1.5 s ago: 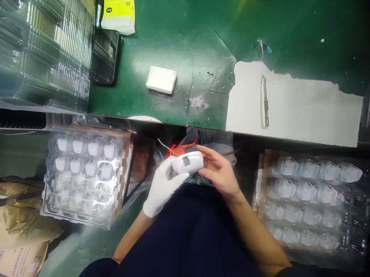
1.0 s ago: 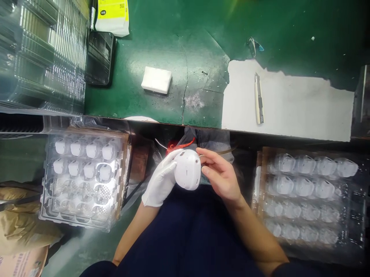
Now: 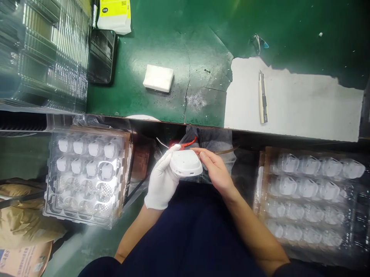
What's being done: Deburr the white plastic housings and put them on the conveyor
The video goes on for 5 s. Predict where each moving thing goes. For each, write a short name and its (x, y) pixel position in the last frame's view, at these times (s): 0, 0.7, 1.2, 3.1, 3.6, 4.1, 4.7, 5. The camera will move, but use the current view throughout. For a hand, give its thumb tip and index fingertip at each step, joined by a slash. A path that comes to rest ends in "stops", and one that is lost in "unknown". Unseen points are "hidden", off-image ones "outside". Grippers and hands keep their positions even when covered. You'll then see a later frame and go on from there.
white plastic housing: (186, 163) (189, 166) (188, 167) (53, 204) hidden hidden (99, 195) (99, 195)
white plastic housing: hidden hidden hidden hidden hidden hidden (169, 165) (177, 164)
utility knife: (262, 97) (262, 97) (262, 97) (262, 97) (262, 97) (262, 97) (262, 97) (267, 85)
left hand: (173, 153)/(177, 146) (175, 156)/(180, 147) (188, 172)/(175, 145) (103, 184)/(102, 184) unknown
right hand: (199, 151)/(188, 149) (197, 151)/(186, 153) (198, 157)/(190, 146) (191, 147)/(190, 144) unknown

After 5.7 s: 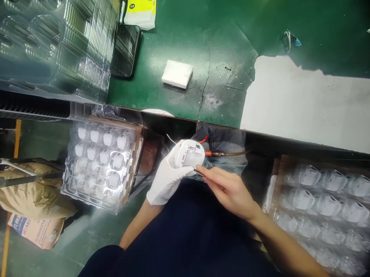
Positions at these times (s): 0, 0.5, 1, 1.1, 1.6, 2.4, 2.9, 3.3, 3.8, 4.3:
white plastic housing: (189, 155) (187, 155) (187, 157) (187, 157) (188, 157) (190, 158) (193, 161) (193, 163) (194, 161) (180, 151)
utility knife: (202, 172) (202, 173) (201, 173) (201, 174) (201, 175) (203, 175) (222, 161) (220, 156) (210, 154) (195, 168)
left hand: (198, 168)/(190, 141) (198, 166)/(189, 141) (201, 166)/(195, 143) (200, 167)/(195, 144) (200, 168)/(194, 144) (202, 169)/(194, 143) (191, 159)/(188, 140) (185, 151)/(188, 141) (208, 178)/(188, 141) (185, 158)/(178, 137)
right hand: (207, 177)/(192, 166) (207, 178)/(191, 167) (208, 181)/(192, 169) (207, 181)/(192, 169) (208, 181)/(192, 170) (210, 182)/(193, 170) (215, 164)/(210, 154) (210, 157)/(213, 156) (196, 159)/(204, 156) (200, 173)/(192, 174)

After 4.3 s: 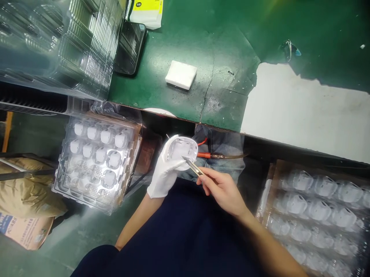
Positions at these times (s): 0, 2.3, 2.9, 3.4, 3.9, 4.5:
white plastic housing: (182, 152) hidden hidden (156, 154) (150, 149) (158, 148)
utility knife: (195, 169) (197, 177) (196, 178) (247, 98) stops
orange air blow gun: (202, 153) (202, 153) (202, 153) (202, 153) (183, 151) (204, 165)
right hand: (200, 174)/(192, 175) (201, 180)/(190, 168) (200, 181)/(189, 169) (244, 103)/(245, 96) (203, 157)/(192, 143) (219, 166)/(216, 168)

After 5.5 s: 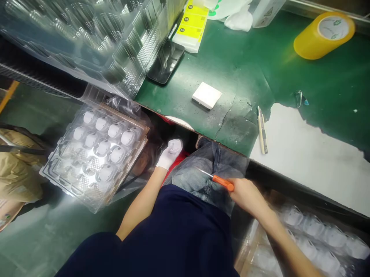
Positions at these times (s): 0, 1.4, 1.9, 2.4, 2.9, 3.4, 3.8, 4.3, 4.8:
white plastic housing: (175, 147) (174, 151) (171, 154) (162, 152) (196, 173) (206, 177) (209, 176) (212, 173) (209, 181)
orange air blow gun: (223, 183) (228, 181) (230, 188) (211, 167) (208, 157) stops
left hand: (172, 141)/(175, 142) (175, 150)/(174, 151) (168, 143)/(172, 145) (162, 144)/(164, 140) (199, 162)/(196, 151) (193, 161)/(201, 152) (210, 182)/(203, 154) (203, 177)/(198, 154) (206, 170)/(203, 159)
right hand: (233, 190)/(225, 191) (232, 184)/(233, 192) (234, 189)/(234, 197) (215, 171)/(211, 162) (201, 173)/(201, 156) (214, 176)/(205, 165) (215, 180)/(210, 162) (221, 187)/(220, 172) (222, 183)/(216, 178)

